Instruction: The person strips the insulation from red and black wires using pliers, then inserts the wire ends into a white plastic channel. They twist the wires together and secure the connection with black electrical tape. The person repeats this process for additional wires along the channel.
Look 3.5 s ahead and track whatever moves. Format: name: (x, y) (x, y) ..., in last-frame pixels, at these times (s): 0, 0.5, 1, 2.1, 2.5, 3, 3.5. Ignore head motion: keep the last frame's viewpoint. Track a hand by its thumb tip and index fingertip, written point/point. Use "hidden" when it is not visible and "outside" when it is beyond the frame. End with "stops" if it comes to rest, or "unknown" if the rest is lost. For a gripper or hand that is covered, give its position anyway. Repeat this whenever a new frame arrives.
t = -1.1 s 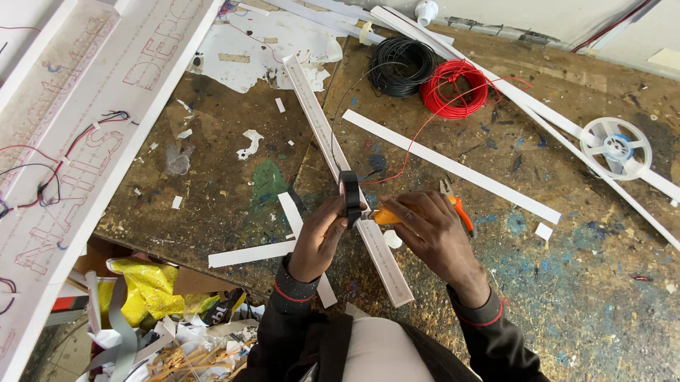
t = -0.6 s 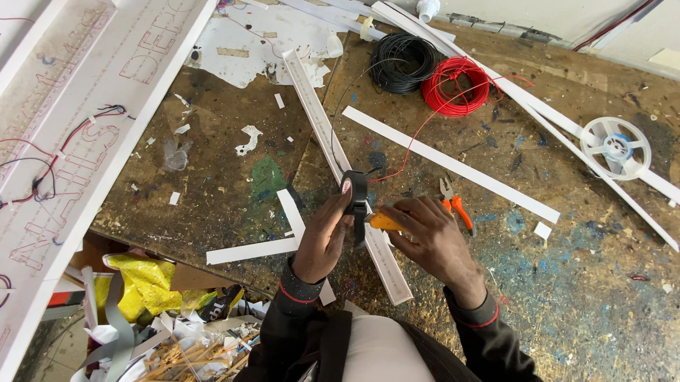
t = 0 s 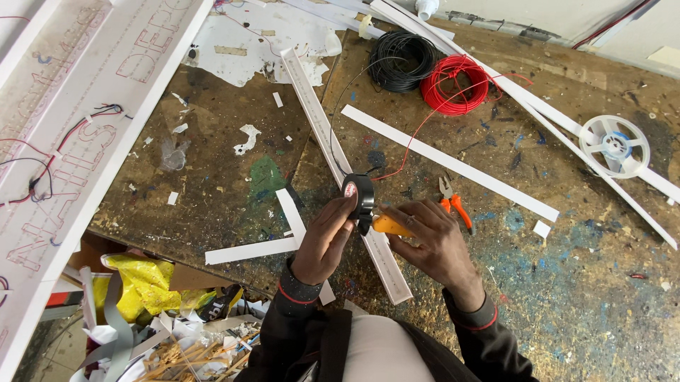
black electrical tape roll: (359, 197) (362, 201) (362, 204) (321, 197) (325, 202) hidden hidden
orange utility knife: (391, 226) (389, 230) (392, 235) (431, 183) (420, 173) stops
short piece of black tape: hidden hidden hidden hidden (372, 201) (382, 192) (361, 170)
left hand: (348, 228)/(359, 199) (345, 258)/(364, 203) (355, 232)/(362, 203) (315, 199)/(314, 195) (373, 211)/(372, 213) (351, 193)/(353, 186) (350, 172)/(355, 163)
right hand: (388, 238)/(383, 217) (388, 238)/(380, 219) (388, 243)/(385, 222) (427, 204)/(433, 191) (378, 204)/(377, 199) (382, 198)/(380, 186) (367, 172)/(373, 172)

